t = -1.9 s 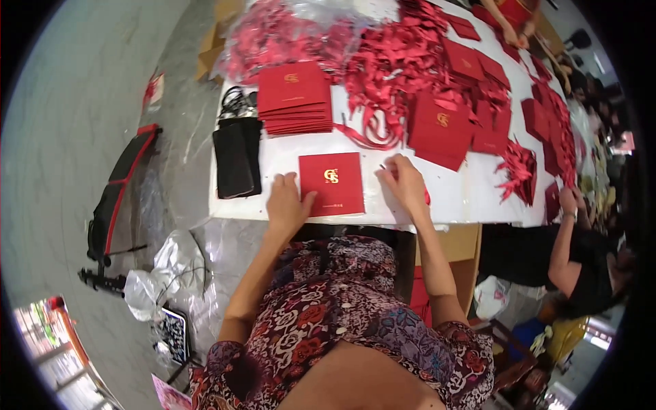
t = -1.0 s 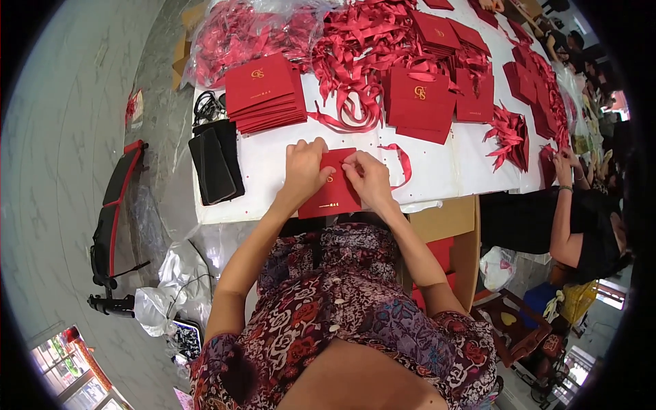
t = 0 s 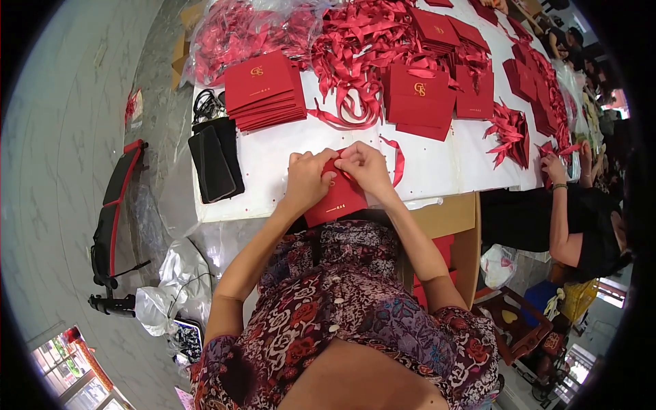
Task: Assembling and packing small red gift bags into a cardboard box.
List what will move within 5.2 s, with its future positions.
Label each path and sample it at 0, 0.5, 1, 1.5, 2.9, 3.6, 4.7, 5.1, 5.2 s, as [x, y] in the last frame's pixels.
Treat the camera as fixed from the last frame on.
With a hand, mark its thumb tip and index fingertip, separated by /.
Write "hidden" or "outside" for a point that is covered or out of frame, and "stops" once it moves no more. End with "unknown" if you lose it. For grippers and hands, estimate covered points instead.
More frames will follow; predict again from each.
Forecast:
red gift bag with gold logo: [332, 191] [313, 189] [314, 188] [327, 181] [336, 187] [334, 196] [314, 174] stops
red satin ribbon: [397, 169] [362, 195] [350, 174] [357, 173] [338, 150] [319, 169] [325, 151] stops
left hand: [332, 176]/[333, 159] [329, 168]/[334, 162] [322, 163]/[314, 157] [325, 157]/[316, 144] [310, 167]/[313, 162] [311, 167]/[311, 160] [309, 143]/[312, 134] [385, 110]/[374, 92] [389, 104]/[375, 88]
right hand: [338, 162]/[343, 160] [339, 163]/[347, 170] [368, 132]/[370, 135] [384, 143]/[391, 145] [320, 169]/[324, 166] [321, 161]/[328, 157] [413, 132]/[415, 128] [430, 131]/[438, 127] [430, 130]/[437, 126]

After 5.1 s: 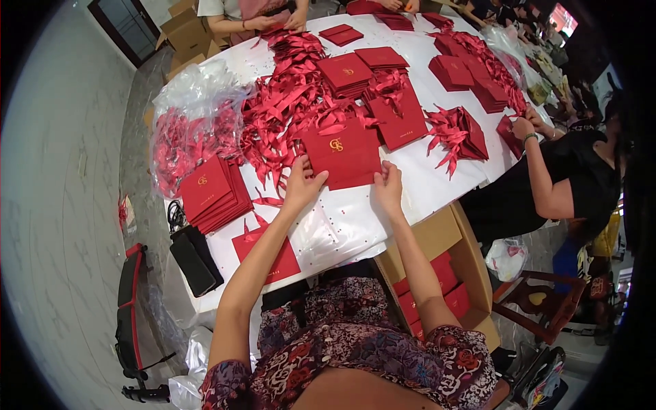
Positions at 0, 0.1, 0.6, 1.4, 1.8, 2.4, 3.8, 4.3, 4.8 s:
stack of red gift bags with ribbon handles: [342, 154] [344, 155] [336, 151] [325, 156] [317, 155] [321, 156] [345, 205] [348, 210] [341, 209]
left hand: [325, 172]/[313, 158] [328, 164]/[314, 153] [325, 159]/[314, 151] [311, 152]/[306, 143] [301, 151]/[298, 142] [309, 149]/[308, 143] [341, 201]/[326, 163] [363, 210]/[346, 176] [308, 187]/[307, 183]
right hand: [376, 172]/[384, 164] [377, 171]/[383, 164] [369, 157]/[376, 145] [344, 148]/[373, 133] [339, 152]/[361, 138] [335, 143]/[354, 139] [360, 206]/[368, 178] [352, 217]/[363, 182] [349, 220]/[361, 183]

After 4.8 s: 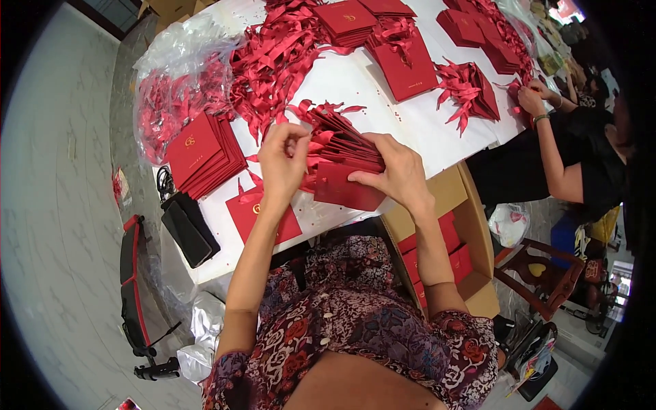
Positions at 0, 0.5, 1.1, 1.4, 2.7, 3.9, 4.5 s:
stack of red gift bags with ribbon handles: [345, 164] [345, 165] [348, 161] [354, 164] [361, 160] [356, 159] [355, 155]
left hand: [307, 140]/[306, 135] [330, 155]/[321, 144] [343, 176]/[324, 114] [337, 171]/[327, 128] [351, 174]/[330, 130] [343, 155]/[333, 128] [336, 144]/[328, 122]
right hand: [354, 175]/[367, 135] [354, 179]/[365, 141] [359, 171]/[371, 145] [377, 178]/[384, 142] [375, 176]/[420, 155] [376, 182]/[399, 163] [354, 228]/[363, 212]

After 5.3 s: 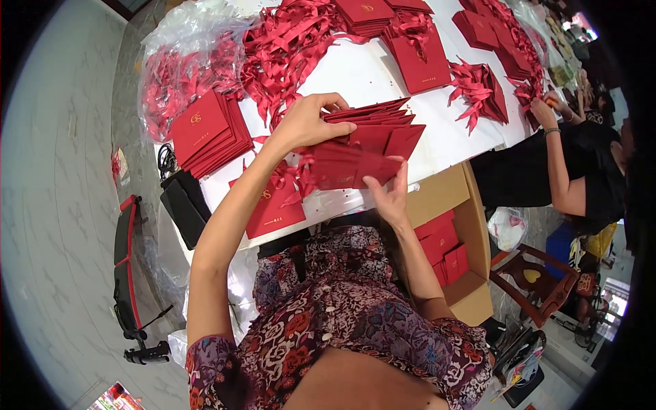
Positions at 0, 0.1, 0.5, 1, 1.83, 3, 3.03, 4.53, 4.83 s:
stack of red gift bags with ribbon handles: [361, 143] [367, 141] [367, 145] [370, 145] [364, 140] [355, 144] stops
left hand: [352, 130]/[344, 114] [353, 129]/[344, 114] [352, 130]/[344, 116] [351, 126]/[344, 115] [347, 121]/[340, 110] [344, 113]/[342, 108] [344, 113]/[343, 108] [343, 115]/[343, 116] [326, 128]/[337, 101]
right hand: [367, 177]/[389, 156] [361, 198]/[373, 183] [384, 182]/[396, 159] [392, 163]/[418, 137] [370, 211]/[371, 189] [373, 183]/[376, 166] [373, 183]/[377, 166] [368, 160]/[391, 134] [368, 155]/[389, 130]

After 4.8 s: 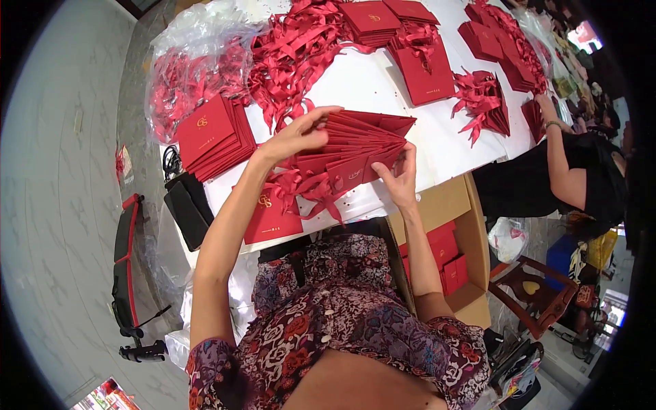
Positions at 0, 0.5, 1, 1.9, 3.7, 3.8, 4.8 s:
stack of red gift bags with ribbon handles: [354, 152] [356, 151] [359, 151] [357, 151] [406, 141] [406, 141] [402, 164]
left hand: [331, 137]/[342, 110] [333, 131]/[343, 119] [332, 109]/[339, 114] [344, 184]/[325, 106] [396, 170]/[363, 123] [396, 168]/[365, 124] [387, 183]/[371, 150]
right hand: [371, 164]/[393, 140] [366, 163]/[405, 125] [362, 161]/[386, 132] [360, 176]/[391, 137] [441, 141]/[424, 137] [440, 142]/[423, 138] [433, 167]/[417, 168]

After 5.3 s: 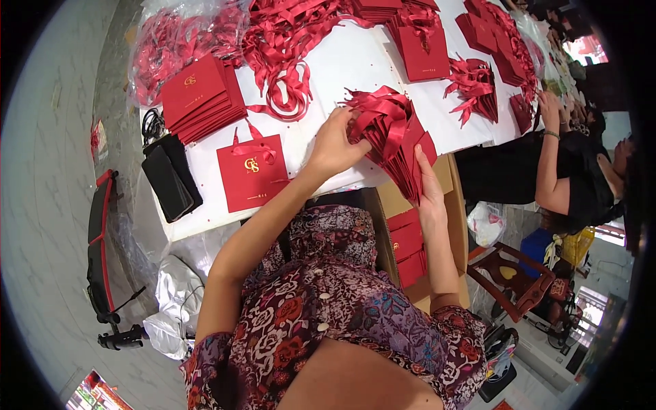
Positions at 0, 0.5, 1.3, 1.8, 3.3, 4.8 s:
stack of red gift bags with ribbon handles: [395, 138] [390, 144] [401, 134] [399, 95] [336, 118] [354, 95]
left hand: [369, 140]/[361, 117] [347, 115]/[353, 103] [376, 134]/[368, 128] [348, 108]/[328, 80] [326, 106]/[301, 96] [340, 121]/[306, 61]
right hand: [418, 146]/[405, 143] [417, 152]/[405, 149] [419, 139]/[410, 135] [398, 109]/[424, 100] [367, 130]/[379, 115] [368, 119]/[378, 99]

